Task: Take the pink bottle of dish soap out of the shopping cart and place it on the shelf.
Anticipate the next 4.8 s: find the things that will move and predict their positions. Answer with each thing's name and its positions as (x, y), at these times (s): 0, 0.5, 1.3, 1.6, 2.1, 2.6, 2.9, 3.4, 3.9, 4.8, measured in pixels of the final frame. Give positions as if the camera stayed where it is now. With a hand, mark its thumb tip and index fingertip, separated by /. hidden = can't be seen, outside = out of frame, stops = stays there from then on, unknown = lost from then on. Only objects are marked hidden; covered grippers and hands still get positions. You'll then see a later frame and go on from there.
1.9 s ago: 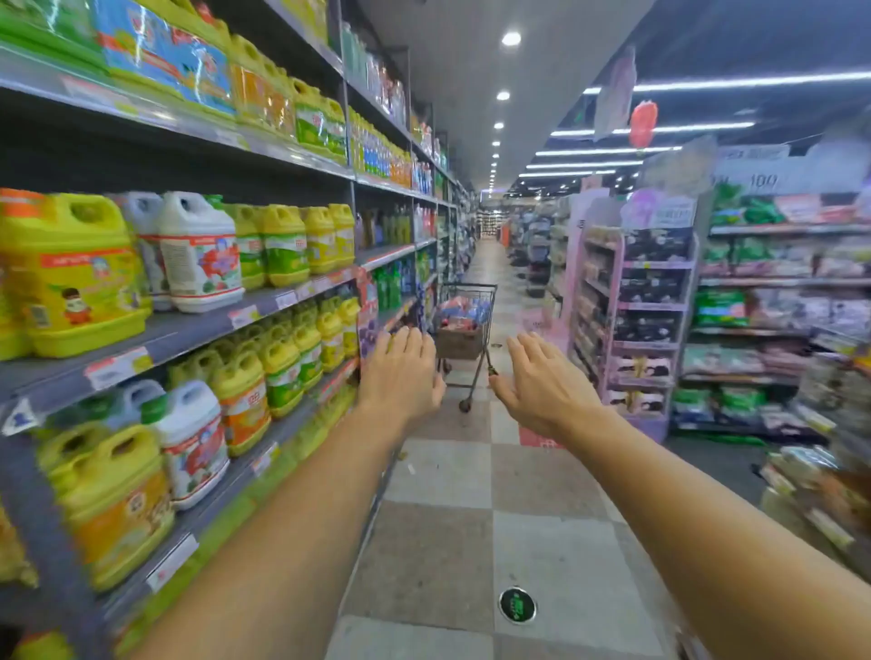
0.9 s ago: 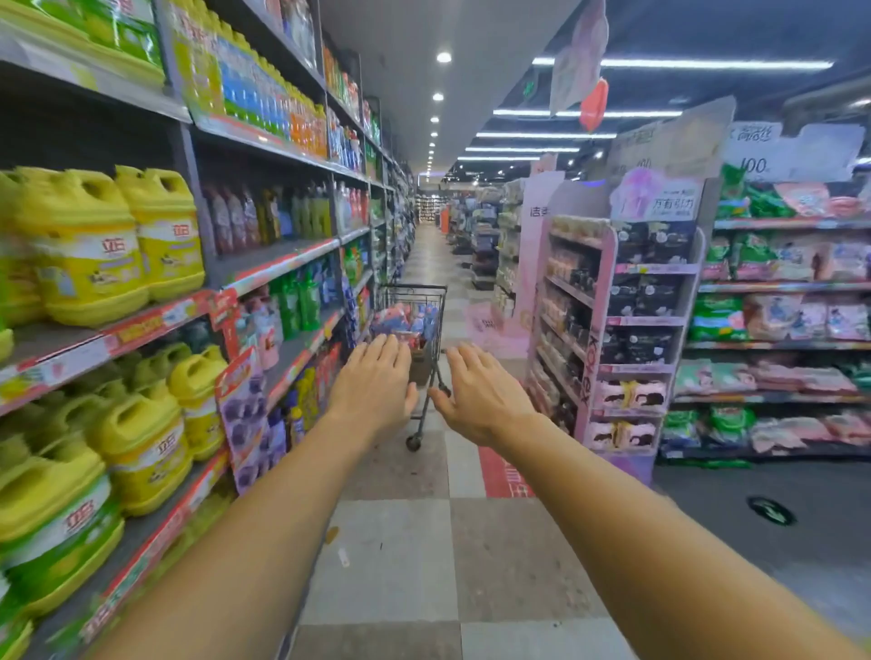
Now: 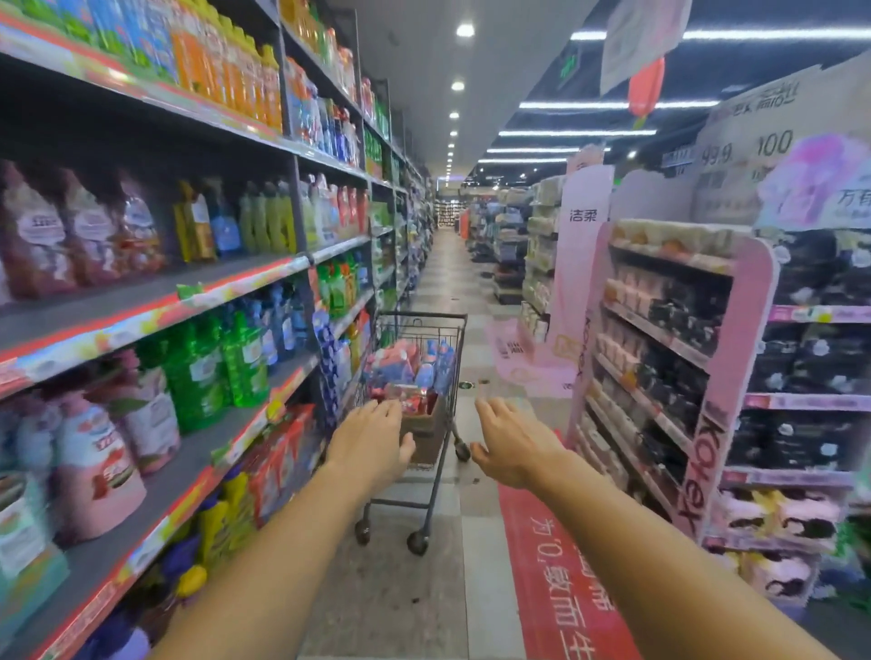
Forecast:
pink pump bottle of dish soap: hidden hidden (395, 352) (395, 352) (395, 352) (391, 364) (397, 357) (400, 346) (412, 346) (434, 430)
pink pump bottle of dish soap: hidden hidden (396, 342) (396, 342) (396, 342) (394, 358) (393, 356) (401, 343) (406, 349) (396, 433)
left hand: (412, 429)/(400, 408) (437, 330)/(429, 330) (445, 321)/(435, 321) (428, 336)/(421, 340) (402, 344)/(398, 353) (387, 353)/(385, 362) (396, 351)/(393, 354) (402, 338)/(394, 346) (419, 342)/(407, 342) (432, 417)/(429, 426)
right hand: (472, 439)/(478, 412) (465, 332)/(473, 327) (460, 324)/(462, 322) (443, 341)/(444, 340) (405, 333)/(407, 334) (383, 347)/(388, 352) (386, 345)/(390, 354) (397, 333)/(395, 337) (412, 342)/(406, 341) (411, 412)/(390, 413)

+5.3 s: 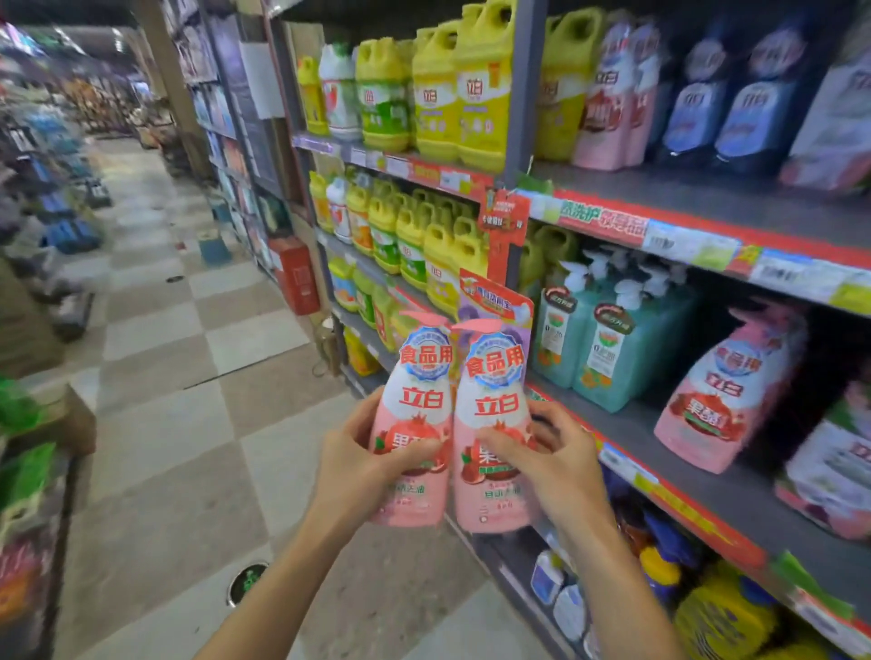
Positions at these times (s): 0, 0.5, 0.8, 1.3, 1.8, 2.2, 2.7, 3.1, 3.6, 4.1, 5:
pink pump bottle of dish soap: (415, 425) (438, 225) (450, 140) (516, 76) (555, 79) (548, 92) (543, 88) (545, 85) (555, 90) (563, 92) (565, 92)
pink pump bottle of dish soap: (493, 430) (511, 256) (520, 168) (581, 89) (628, 90) (626, 103) stops
left hand: (439, 452)/(414, 394) (458, 266)/(453, 224) (476, 184)/(485, 150) (548, 118)/(552, 81) (580, 102)/(587, 76) (580, 111)/(578, 96) (572, 116)/(565, 92) (585, 142)/(551, 89) (590, 136)/(560, 101) stops
right hand: (481, 442)/(506, 408) (489, 262)/(519, 241) (511, 171)/(536, 158) (570, 93)/(607, 83) (609, 93)/(657, 83) (610, 105)/(653, 99) (602, 109)/(645, 101) (585, 134)/(659, 93) (589, 135)/(657, 98) (589, 137)/(658, 97) (595, 146)/(653, 114)

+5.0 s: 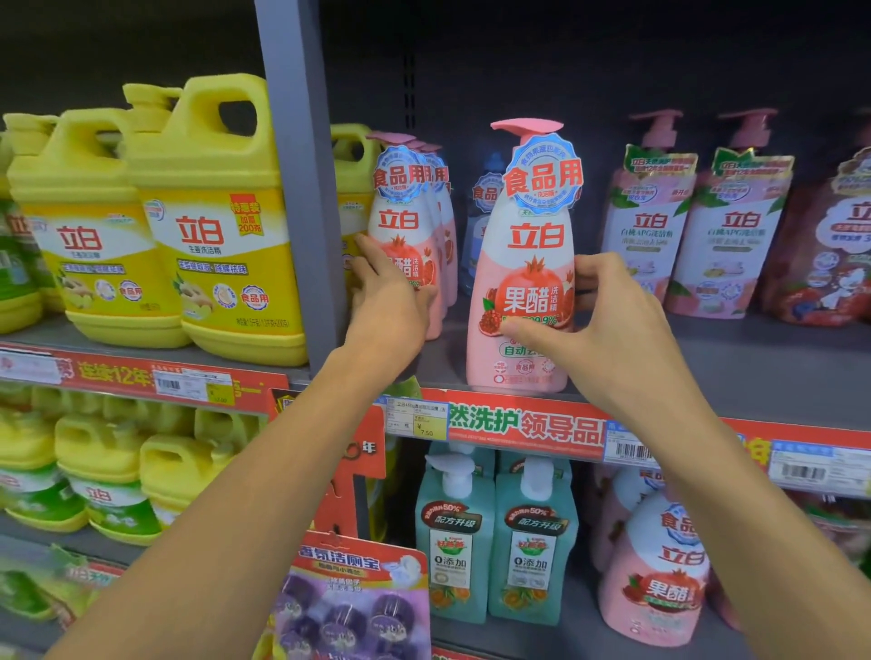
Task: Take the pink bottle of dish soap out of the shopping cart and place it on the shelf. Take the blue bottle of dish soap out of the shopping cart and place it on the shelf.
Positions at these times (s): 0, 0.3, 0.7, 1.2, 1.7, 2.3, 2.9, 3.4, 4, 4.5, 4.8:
pink pump bottle of dish soap: (524, 265) (523, 267) (505, 265) (414, 253) (396, 250) (393, 258) stops
left hand: (428, 286)/(355, 234) (434, 333)/(414, 324) (424, 404)/(405, 360) (416, 413)/(392, 363) (408, 416)/(393, 364) (410, 419)/(393, 365) (545, 629)/(534, 526) unknown
right hand: (494, 327)/(554, 274) (498, 329)/(553, 287) (482, 333)/(538, 282) (392, 321)/(453, 283) (373, 313)/(438, 274) (434, 373)/(468, 348) outside/(626, 587) unknown

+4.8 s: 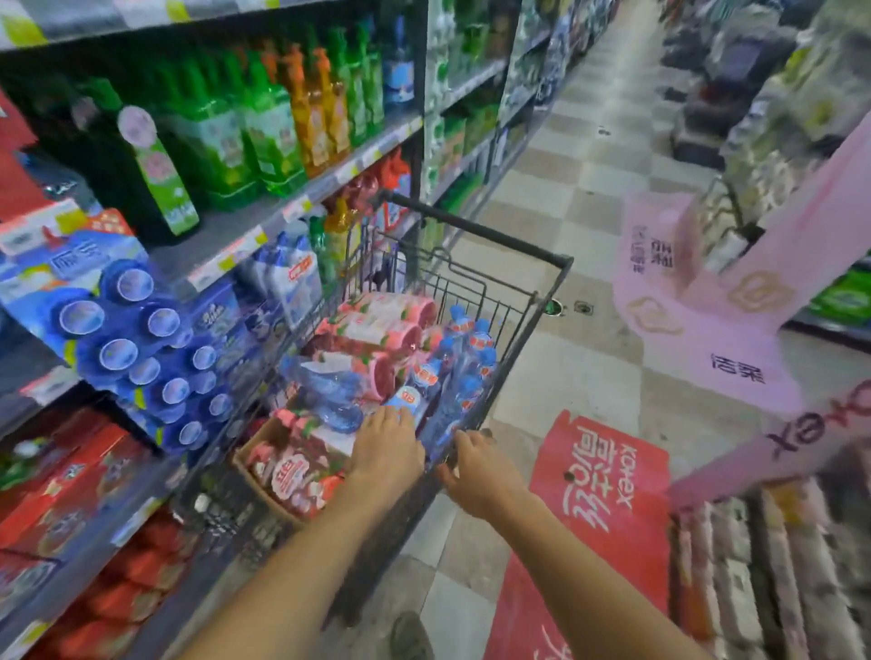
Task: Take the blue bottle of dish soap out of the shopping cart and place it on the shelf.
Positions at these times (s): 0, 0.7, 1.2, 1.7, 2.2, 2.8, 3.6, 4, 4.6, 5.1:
clear blue bottle of dish soap: (333, 411) (333, 411) (328, 409) (334, 399) (302, 398) (90, 634) hidden hidden hidden hidden
clear blue bottle of dish soap: (324, 377) (324, 377) (307, 372) (316, 366) (312, 360) (166, 538) hidden hidden hidden hidden
left hand: (416, 434)/(405, 407) (330, 409)/(313, 407) (332, 396)/(331, 413) (361, 382)/(349, 403) (326, 403)/(319, 402) (144, 608)/(110, 626) unknown
right hand: (442, 460)/(454, 447) (344, 378)/(352, 364) (297, 391)/(311, 361) (314, 363)/(319, 351) (314, 368)/(306, 352) (205, 557)/(173, 524) unknown

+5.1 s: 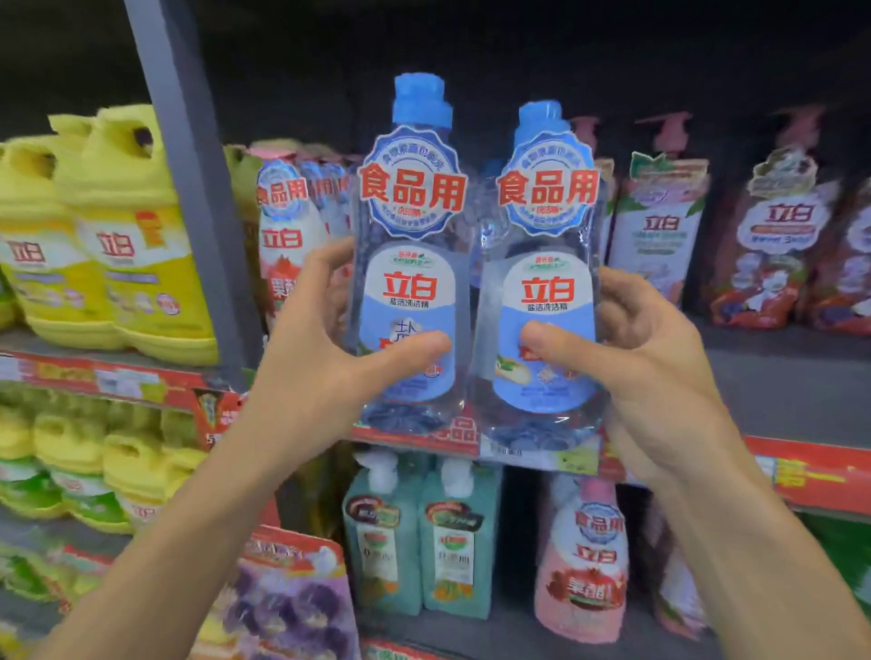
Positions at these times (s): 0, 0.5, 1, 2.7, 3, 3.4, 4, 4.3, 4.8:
clear blue bottle of dish soap: (410, 265) (404, 247) (401, 265) (409, 251) (416, 239) (420, 233) (424, 227) (423, 229) (423, 238)
clear blue bottle of dish soap: (544, 283) (479, 253) (488, 264) (495, 277) stops
left hand: (444, 346)/(389, 253) (416, 304)/(388, 242) (413, 324)/(385, 260) (444, 304)/(385, 278) (447, 289)/(386, 257) (438, 276)/(382, 236) (422, 257)/(392, 241) (434, 287)/(406, 267) (439, 369)/(402, 388)
right hand: (520, 356)/(556, 280) (471, 324)/(522, 257) (489, 313)/(520, 265) (449, 354)/(535, 291) (450, 352)/(542, 278) (454, 355)/(544, 284) (454, 358)/(537, 289) (459, 360)/(541, 289) (460, 367)/(542, 312)

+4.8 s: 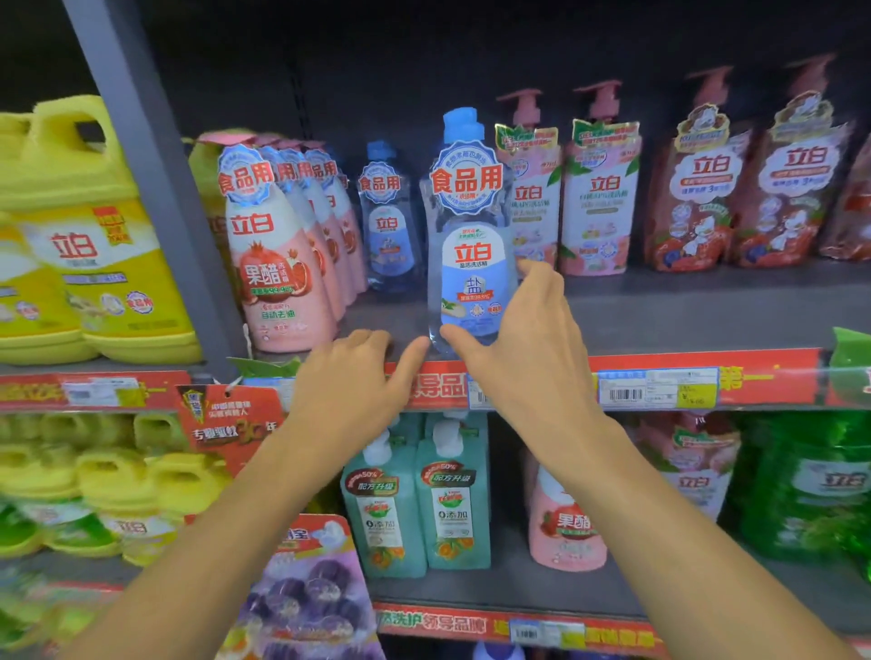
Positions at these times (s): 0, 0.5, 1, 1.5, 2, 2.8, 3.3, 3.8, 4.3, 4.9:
clear blue bottle of dish soap: (470, 234) (458, 229) (445, 219) (447, 211) (443, 214) (443, 214) (443, 214) hidden hidden hidden
left hand: (423, 334)/(389, 360) (415, 345)/(384, 354) (413, 342)/(379, 359) (414, 348)/(379, 354) (415, 348)/(381, 351) (416, 388)/(390, 323) (604, 580)/(602, 489) unknown
right hand: (444, 328)/(512, 269) (443, 313)/(496, 269) (438, 284)/(481, 238) (456, 266)/(481, 236) (466, 290)/(477, 266) (431, 366)/(476, 325) (654, 581)/(739, 510) unknown

